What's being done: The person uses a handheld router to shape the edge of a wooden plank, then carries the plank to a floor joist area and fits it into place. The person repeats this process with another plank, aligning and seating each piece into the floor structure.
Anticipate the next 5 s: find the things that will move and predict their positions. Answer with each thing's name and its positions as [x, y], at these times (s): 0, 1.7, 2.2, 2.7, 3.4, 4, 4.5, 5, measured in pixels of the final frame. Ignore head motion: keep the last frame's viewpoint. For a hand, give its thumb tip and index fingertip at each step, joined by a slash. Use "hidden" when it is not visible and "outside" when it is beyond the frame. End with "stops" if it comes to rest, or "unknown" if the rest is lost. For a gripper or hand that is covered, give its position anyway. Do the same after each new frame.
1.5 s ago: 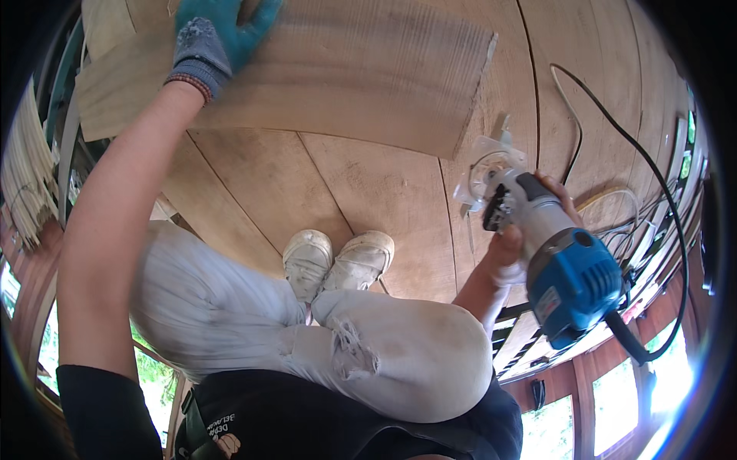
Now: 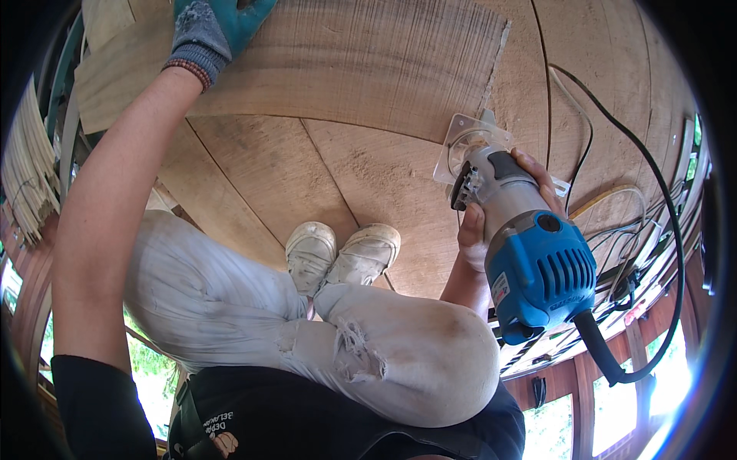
blue handheld router: [518, 230] [567, 177] [572, 166] [556, 192] [527, 225] [532, 219] [564, 188] [606, 127]
wide wooden plank: [305, 55] [298, 64] [293, 63] [292, 64] [297, 66] [299, 61] stops
right hand: [467, 199]/[543, 182] [512, 143]/[575, 118] [522, 130]/[574, 102] [505, 161]/[570, 141] [474, 192]/[549, 176] [483, 191]/[550, 166] [510, 150]/[573, 131] [549, 75]/[585, 62]

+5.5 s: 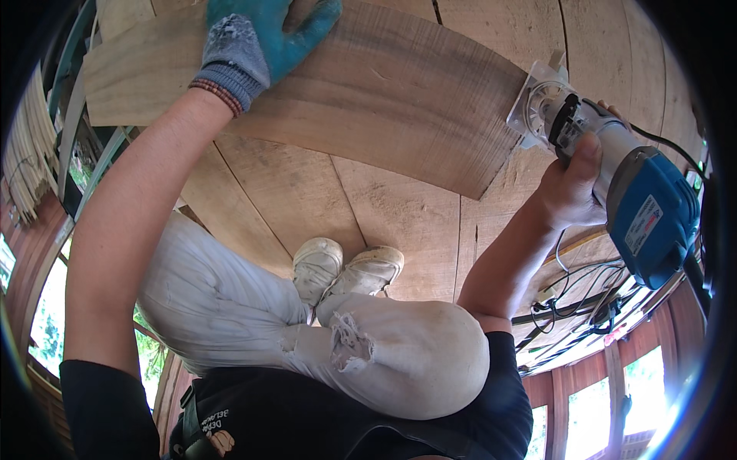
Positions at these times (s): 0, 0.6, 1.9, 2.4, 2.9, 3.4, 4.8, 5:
blue handheld router: [618, 170] [669, 222] [565, 311] [563, 310] [559, 301] [562, 307] [554, 296] [553, 288]
wide wooden plank: [325, 83] [315, 69] [340, 105] [373, 59] [402, 48] [338, 56] outside outside
left hand: [327, 9]/[295, 9] [319, 6]/outside [453, 240]/[504, 207] [332, 56]/[392, 10] [333, 34]/outside [306, 105]/[366, 70] outside outside
right hand: [592, 127]/[621, 120] [653, 175]/[682, 191] [545, 281]/[565, 285] [544, 283]/[561, 281] [533, 277]/[557, 269] [539, 282]/[558, 278] [525, 274]/[551, 269] [522, 264]/[551, 257]

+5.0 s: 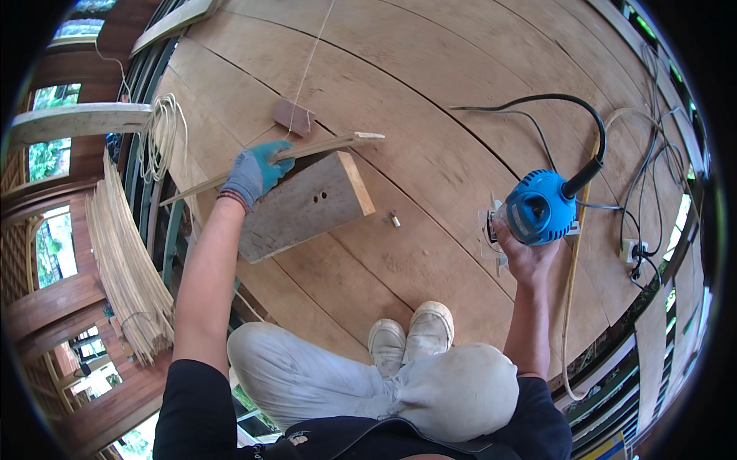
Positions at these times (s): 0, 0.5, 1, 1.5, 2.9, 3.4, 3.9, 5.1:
blue handheld router: [534, 212] [537, 184] [508, 195] [509, 207] [517, 218] stops
wide wooden plank: [282, 155] [244, 173] [258, 168] [274, 169] [271, 174] [324, 194] [346, 201] [342, 199]
left hand: [293, 161]/[289, 148] [307, 159]/[297, 143] [305, 160]/[296, 148] [301, 171]/[296, 155] [299, 180]/[293, 158] [354, 150]/[345, 136] [358, 185]/[349, 155] [379, 168]/[367, 142]
right hand: [495, 223]/[521, 197] [516, 185]/[537, 162] [529, 216]/[528, 182] [526, 225]/[523, 198] [391, 152]/[388, 135] [444, 200]/[439, 208] [464, 225]/[449, 232] [450, 237]/[446, 245]

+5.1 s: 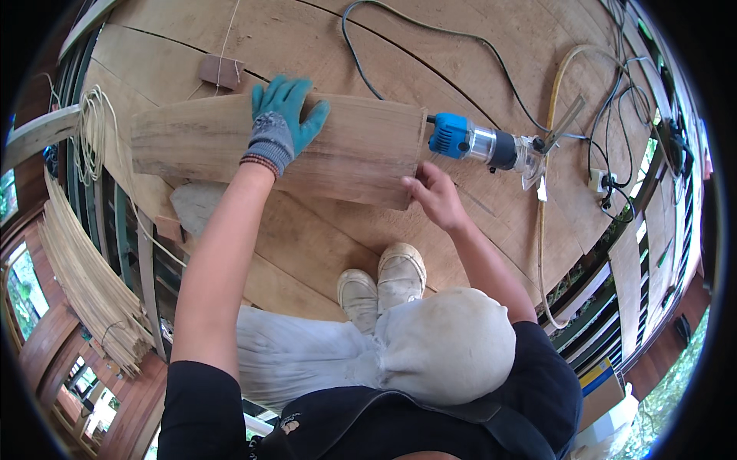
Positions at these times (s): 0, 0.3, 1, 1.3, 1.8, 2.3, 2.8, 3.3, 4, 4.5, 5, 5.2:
wide wooden plank: [282, 147] [284, 143] [285, 145] [284, 143] [283, 166] [283, 167] [283, 168] [257, 163] [281, 168] [254, 172] [259, 165] [258, 161]
left hand: [320, 108]/[303, 83] [325, 99]/[308, 93] [326, 98]/[306, 92] [329, 95]/[305, 97] [339, 124]/[312, 126] [340, 123]/[313, 125] [342, 121]/[315, 125] [350, 121]/[324, 122] [338, 113]/[301, 121] [255, 120]/[238, 114] [239, 164]/[216, 141] [235, 157]/[217, 143]
right hand: [408, 173]/[404, 182] [424, 129]/[407, 137] [416, 150]/[406, 156] [416, 140]/[406, 147] [421, 161]/[413, 166] [434, 145]/[417, 153] [436, 151]/[434, 146] [438, 138]/[445, 136] [415, 180]/[415, 195] [381, 156]/[376, 158] [374, 162]/[364, 164] [371, 166]/[359, 166]

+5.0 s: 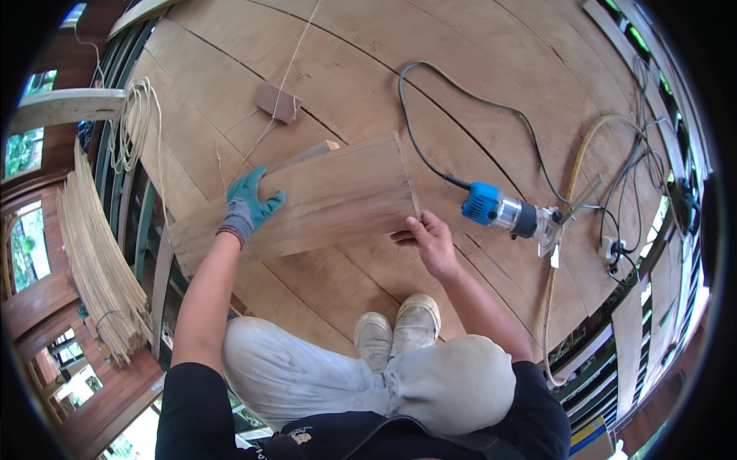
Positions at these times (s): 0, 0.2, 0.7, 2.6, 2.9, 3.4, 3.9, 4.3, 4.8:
wide wooden plank: [302, 201] [303, 198] [207, 160] [569, 289] [559, 283] [569, 358] [577, 348] [663, 353] hidden
left hand: [281, 195]/[261, 168] [280, 189]/[263, 170] [161, 141]/[166, 164] [434, 308]/[466, 295] [386, 248]/[427, 229] [391, 402]/[493, 287] [415, 368]/[486, 282] outside/[539, 423] outside/[543, 443]
right hand: [410, 218]/[399, 217] [408, 222]/[396, 219] [425, 199]/[392, 164] [447, 439]/[464, 421] [597, 396]/[586, 369] [624, 372]/[618, 340] [616, 378]/[611, 338] [624, 371]/[633, 324] [653, 386]/[660, 328]

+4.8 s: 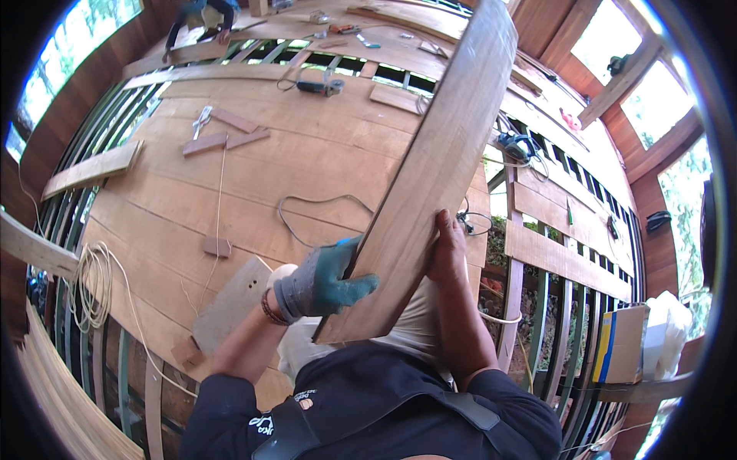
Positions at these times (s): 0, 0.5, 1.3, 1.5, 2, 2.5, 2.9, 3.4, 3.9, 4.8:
wide wooden plank: [432, 178] [352, 82] [336, 188] [354, 200] [396, 206] [390, 195] [388, 217] stops
left hand: [373, 281]/[374, 247] [338, 134]/[349, 114] [401, 211]/[404, 205] [397, 232]/[403, 223] [223, 298]/[240, 287] [214, 278]/[230, 272] [203, 291]/[219, 286] [196, 290]/[210, 278] [203, 295]/[218, 287] [186, 273]/[186, 266]
right hand: [441, 209]/[428, 200] [492, 178]/[488, 167] [478, 193]/[463, 199] [478, 204]/[464, 204] [468, 203]/[463, 192] [436, 208]/[431, 196] [519, 199]/[507, 193] [522, 192]/[518, 187] [526, 186]/[518, 181] [516, 195]/[509, 190]

